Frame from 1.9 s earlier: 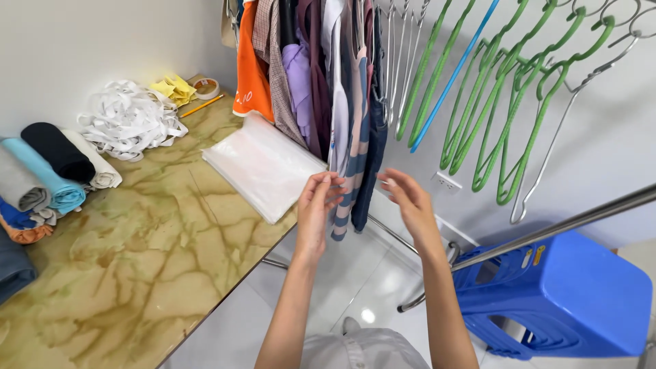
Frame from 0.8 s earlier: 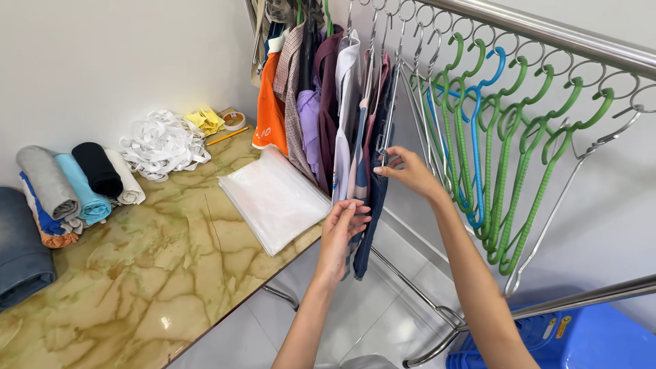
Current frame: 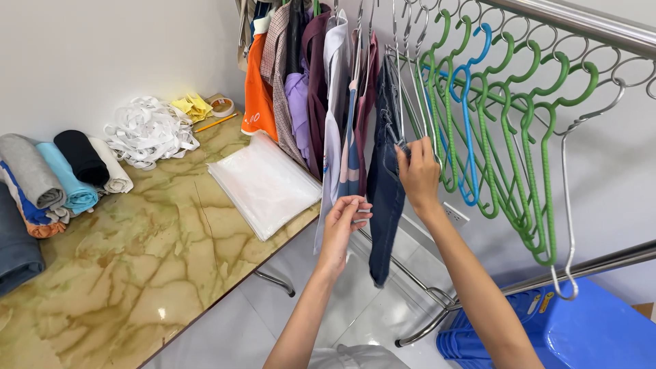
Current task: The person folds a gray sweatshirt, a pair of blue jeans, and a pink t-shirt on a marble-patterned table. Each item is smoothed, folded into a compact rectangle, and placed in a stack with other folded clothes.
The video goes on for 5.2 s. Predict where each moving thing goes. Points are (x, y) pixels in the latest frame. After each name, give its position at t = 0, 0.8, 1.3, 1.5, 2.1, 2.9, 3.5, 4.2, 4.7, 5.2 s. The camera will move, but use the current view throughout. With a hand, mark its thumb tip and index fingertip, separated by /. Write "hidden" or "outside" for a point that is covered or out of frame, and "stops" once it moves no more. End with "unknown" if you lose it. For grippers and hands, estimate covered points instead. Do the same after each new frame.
dark blue jeans: (385, 184) (380, 189) (381, 219) (378, 247) (370, 256) (295, 265) (227, 291) (227, 301) (201, 324) (199, 310)
left hand: (355, 201)/(364, 201) (382, 172)/(379, 156) (382, 195)/(380, 180) (388, 206)/(385, 197) (361, 239)/(349, 184) (217, 286)/(209, 280) (190, 267)/(189, 279) (188, 277)/(193, 291) (164, 303)/(170, 285) (151, 309)/(136, 303)
right hand: (397, 147)/(408, 150) (389, 142)/(398, 145) (395, 166)/(400, 170) (371, 185)/(393, 184) (369, 221)/(369, 202) (329, 191)/(332, 176) (213, 250)/(225, 245) (193, 266)/(203, 274) (186, 276)/(198, 251) (179, 256)/(179, 250)

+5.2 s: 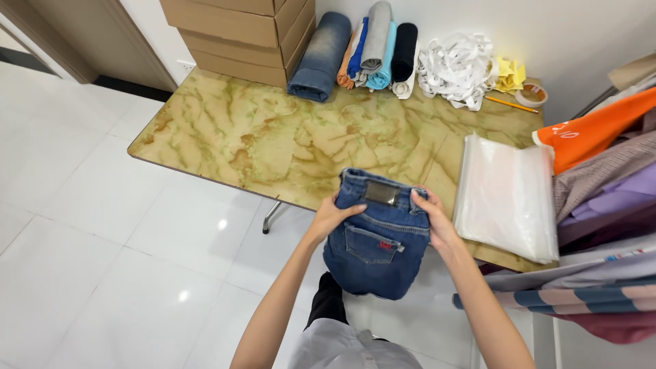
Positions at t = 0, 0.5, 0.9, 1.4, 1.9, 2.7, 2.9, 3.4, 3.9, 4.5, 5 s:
dark blue jeans: (376, 236) (359, 164) (354, 153) (352, 164) (348, 161) (349, 171) (349, 174) (350, 171) stops
left hand: (371, 208)/(360, 190) (368, 121)/(357, 121) (352, 97)/(348, 103) (348, 124)/(352, 110) (344, 124)/(344, 125) (342, 128)/(336, 112) (342, 150)/(354, 131) (346, 133)/(350, 129) (340, 159)/(349, 143) (332, 152)/(345, 145) (343, 154)/(353, 130)
right hand: (411, 193)/(412, 187) (389, 134)/(400, 127) (386, 109)/(397, 101) (384, 130)/(388, 116) (383, 128)/(382, 130) (362, 150)/(368, 134) (362, 146)/(367, 130) (370, 146)/(368, 138) (359, 161)/(358, 136) (357, 163)/(367, 143) (365, 156)/(373, 129)

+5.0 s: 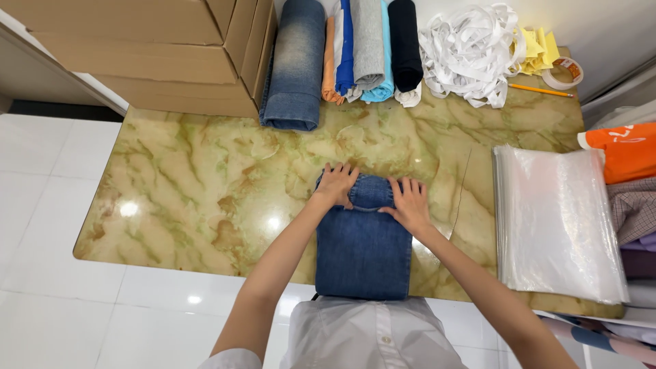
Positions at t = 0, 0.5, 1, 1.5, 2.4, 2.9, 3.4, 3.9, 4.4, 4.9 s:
dark blue jeans: (365, 231) (369, 216) (365, 221) (368, 229) (376, 196) (377, 188) (371, 181) (370, 174) (372, 180) (370, 172)
left hand: (351, 210)/(357, 171) (354, 171)/(359, 151) (345, 192)/(360, 166) (351, 195)/(358, 181) (359, 176)/(362, 148) (356, 175)/(366, 161) (356, 180)/(358, 155) (354, 182)/(361, 150) (356, 183)/(364, 175) (353, 183)/(354, 163)
right hand: (382, 210)/(389, 177) (388, 191)/(386, 159) (392, 183)/(385, 173) (378, 220)/(378, 175) (393, 178)/(387, 153) (381, 177)/(387, 152) (374, 186)/(385, 153) (381, 184)/(376, 154) (374, 188)/(381, 161) (365, 186)/(378, 172)

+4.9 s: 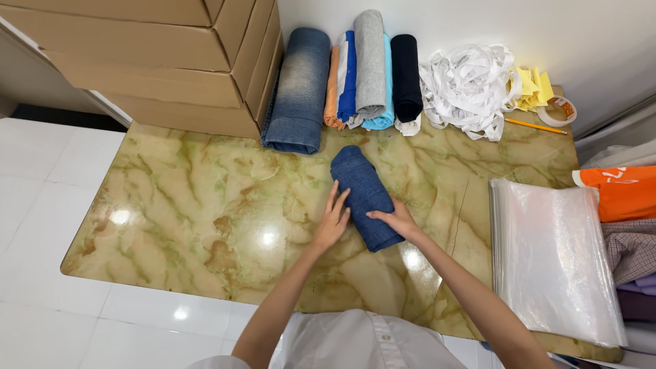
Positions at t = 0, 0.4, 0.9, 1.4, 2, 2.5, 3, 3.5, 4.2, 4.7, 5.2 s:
dark blue jeans: (366, 198) (339, 170) (316, 74) (328, 65) stops
left hand: (349, 209)/(350, 189) (342, 171)/(334, 172) (318, 58)/(309, 74) (325, 47)/(305, 55) (328, 103)/(323, 103) (373, 158)/(380, 159) (537, 219)/(541, 222) outside outside outside outside
right hand: (360, 213)/(374, 198) (328, 183)/(349, 174) (361, 143)/(363, 145) (365, 157)/(361, 159) (415, 154)/(410, 151) (495, 197)/(493, 191) outside outside outside outside outside

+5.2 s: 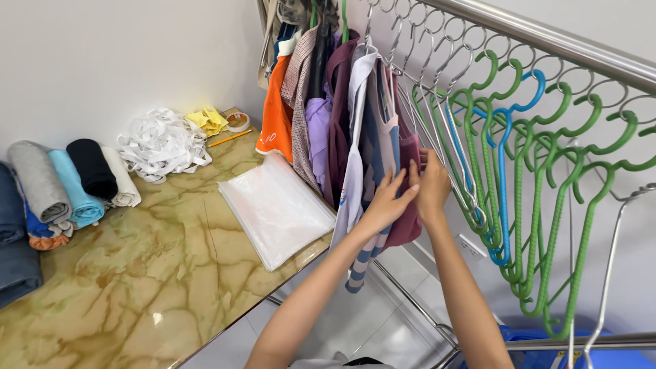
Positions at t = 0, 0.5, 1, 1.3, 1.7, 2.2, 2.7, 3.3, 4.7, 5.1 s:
pink t-shirt: (408, 179) (398, 172) (395, 217) (396, 211) (398, 207) (387, 221) (387, 271) (355, 260) (348, 259) (336, 254)
left hand: (419, 184)/(406, 169) (381, 183)/(374, 167) (396, 189)/(396, 186) (398, 178)/(396, 175) (405, 164)/(405, 150) (394, 184)/(388, 188) (384, 209)/(382, 217) (360, 221)/(354, 229) (339, 229)/(339, 223) (321, 219)/(310, 217)
right hand: (412, 162)/(419, 153) (425, 184)/(420, 178) (407, 182)/(402, 188) (401, 178)/(404, 189) (396, 183)/(396, 184) (382, 208)/(386, 210) (374, 232)/(384, 232) (369, 223)/(372, 236) (352, 254)/(353, 241) (370, 249)/(362, 240)

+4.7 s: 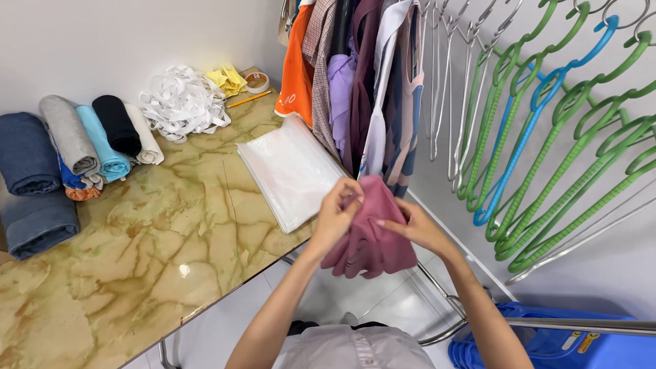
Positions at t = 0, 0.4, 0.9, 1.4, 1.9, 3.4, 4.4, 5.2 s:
pink t-shirt: (369, 231) (357, 224) (349, 227) (352, 230) (366, 232) (362, 243) (303, 269) (198, 368)
left hand: (361, 199)/(362, 193) (342, 188)/(332, 185) (353, 195)/(342, 192) (345, 191)/(335, 186) (350, 193)/(340, 186) (371, 209)/(373, 205) (235, 263)/(226, 264) outside
right hand: (373, 225)/(375, 212) (391, 222)/(383, 212) (377, 201)/(377, 191) (368, 218)/(376, 211) (380, 200)/(374, 204) (377, 228)/(383, 221) (341, 213)/(338, 212) (244, 284)/(242, 285)

